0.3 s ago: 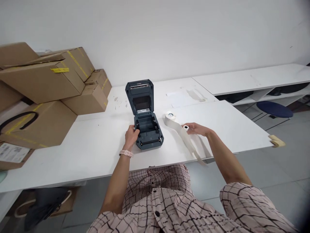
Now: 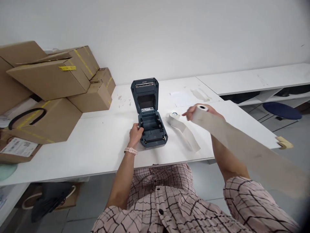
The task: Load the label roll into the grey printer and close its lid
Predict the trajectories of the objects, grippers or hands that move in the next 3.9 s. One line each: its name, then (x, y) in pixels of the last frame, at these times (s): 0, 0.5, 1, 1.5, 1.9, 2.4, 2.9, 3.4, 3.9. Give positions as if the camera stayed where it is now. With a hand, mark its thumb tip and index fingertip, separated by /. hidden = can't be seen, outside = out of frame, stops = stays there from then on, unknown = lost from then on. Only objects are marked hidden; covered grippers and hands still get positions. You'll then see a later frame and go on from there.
grey label printer: (149, 117) (150, 118) (149, 117) (149, 116) (149, 117) (150, 116) (151, 124) (152, 127) (153, 128)
small white paper roll: (201, 112) (150, 127) stops
left hand: (142, 129)/(141, 126) (142, 128)/(141, 125) (145, 127)/(141, 126) (145, 127)/(141, 125) (147, 127)/(143, 124) (148, 127)/(142, 125) (149, 143)/(141, 132) (149, 135)/(146, 129) (158, 150)/(155, 154)
right hand: (184, 120)/(175, 115) (151, 129)/(145, 125) (162, 141)/(150, 139) (157, 145)/(149, 141) (160, 143)/(152, 139) (161, 109)/(156, 97) (163, 104)/(156, 104) (160, 133)/(165, 122) (161, 133)/(165, 123)

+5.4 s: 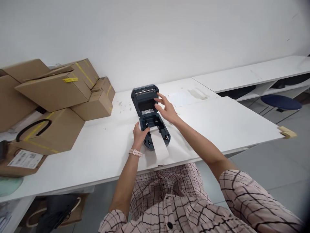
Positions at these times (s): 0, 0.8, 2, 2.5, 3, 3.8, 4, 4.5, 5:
large white label roll: (175, 116) (175, 116) (175, 116) (175, 116) (161, 112) (152, 125) stops
small white paper roll: (154, 129) (152, 126) (190, 120) stops
right hand: (155, 106)/(154, 97) (155, 127)/(146, 130) (190, 125)/(187, 118) (180, 119)/(172, 110) (164, 116)/(158, 110) (153, 132)/(147, 125) (152, 131)/(146, 124) (154, 151)/(149, 138) (154, 154)/(151, 139)

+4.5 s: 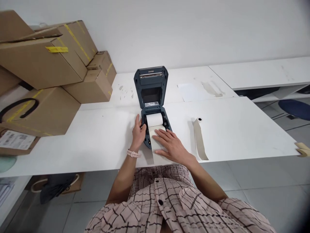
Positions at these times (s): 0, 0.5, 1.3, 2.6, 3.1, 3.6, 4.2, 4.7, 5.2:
grey label printer: (153, 113) (153, 113) (154, 113) (156, 113) (158, 126) stops
left hand: (146, 123)/(138, 114) (147, 123)/(140, 116) (146, 124)/(140, 118) (158, 146)/(141, 133) (140, 134)/(130, 125) (151, 135)/(146, 127) (150, 136)/(145, 129) (165, 154)/(164, 156) (142, 141)/(140, 135)
right hand: (154, 153)/(151, 137) (154, 155)/(153, 138) (149, 150)/(150, 134) (174, 61)/(167, 63) (171, 126)/(168, 115) (169, 133)/(170, 121) (170, 134)/(169, 121) (169, 134)/(171, 121) (154, 146)/(154, 131)

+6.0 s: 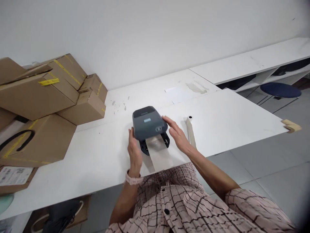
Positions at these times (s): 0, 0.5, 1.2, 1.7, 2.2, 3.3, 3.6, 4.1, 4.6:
grey label printer: (150, 128) (146, 121) stops
large white label roll: (149, 126) (149, 126) (153, 123) (174, 108) stops
small white paper roll: (190, 118) (190, 118) (190, 118) (190, 118) (190, 118) (149, 129) stops
left hand: (131, 137)/(132, 126) (142, 134)/(139, 129) (140, 135)/(140, 130) (140, 134)/(140, 129) (140, 134)/(140, 129) (142, 134)/(139, 128) (144, 133)/(139, 128) stops
right hand: (168, 128)/(163, 116) (141, 94)/(145, 75) (158, 129)/(142, 113) (174, 111)/(171, 98) (190, 123)/(184, 120) (154, 144)/(150, 143) (156, 144)/(150, 143) (157, 148)/(152, 146) (158, 150)/(153, 146)

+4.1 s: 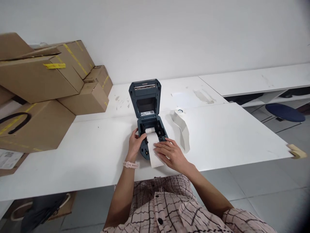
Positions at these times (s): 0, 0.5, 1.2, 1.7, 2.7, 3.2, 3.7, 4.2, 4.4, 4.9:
grey label printer: (149, 122) (149, 122) (149, 122) (150, 122) (156, 132) (154, 133) stops
left hand: (146, 133)/(140, 128) (147, 133)/(140, 128) (146, 133)/(140, 128) (146, 133)/(141, 129) (134, 147)/(133, 138) (151, 144)/(145, 135) (149, 145)/(142, 137) (150, 159)/(149, 161) (164, 162)/(160, 172) (142, 158)/(143, 159)
right hand: (158, 153)/(152, 151) (158, 155)/(154, 151) (159, 157)/(154, 152) (159, 158)/(154, 152) (171, 117)/(163, 114) (164, 142)/(166, 128) (165, 142)/(167, 129) (165, 142)/(168, 128) (164, 142)/(167, 128) (155, 149)/(152, 143)

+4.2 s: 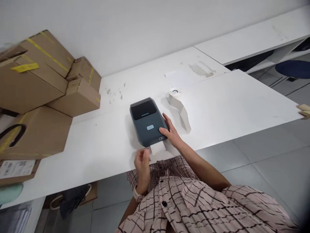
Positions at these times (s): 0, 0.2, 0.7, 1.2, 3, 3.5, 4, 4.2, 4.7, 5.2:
grey label printer: (148, 122) (148, 123) (146, 123) (148, 119) (144, 112) stops
large white label roll: (174, 95) (174, 95) (174, 95) (174, 95) (174, 95) (174, 95) (173, 95) (168, 91) (144, 115) (145, 119)
small white paper roll: hidden hidden hidden hidden (213, 111) (194, 105) stops
left hand: (148, 146)/(148, 148) (161, 147)/(159, 157) (139, 147)/(142, 147) (132, 141)/(129, 128) (137, 123)/(130, 115) (137, 122)/(128, 115) (137, 122)/(127, 116) (138, 123)/(128, 115) (137, 124)/(128, 116) (137, 124)/(125, 116)
right hand: (159, 127)/(163, 112) (159, 127)/(162, 112) (149, 136)/(146, 130) (165, 131)/(164, 114) (214, 117)/(206, 112) (198, 107)/(192, 99) (175, 99)/(169, 91) (168, 98)/(161, 89) (148, 123)/(140, 114) (150, 124)/(141, 117)

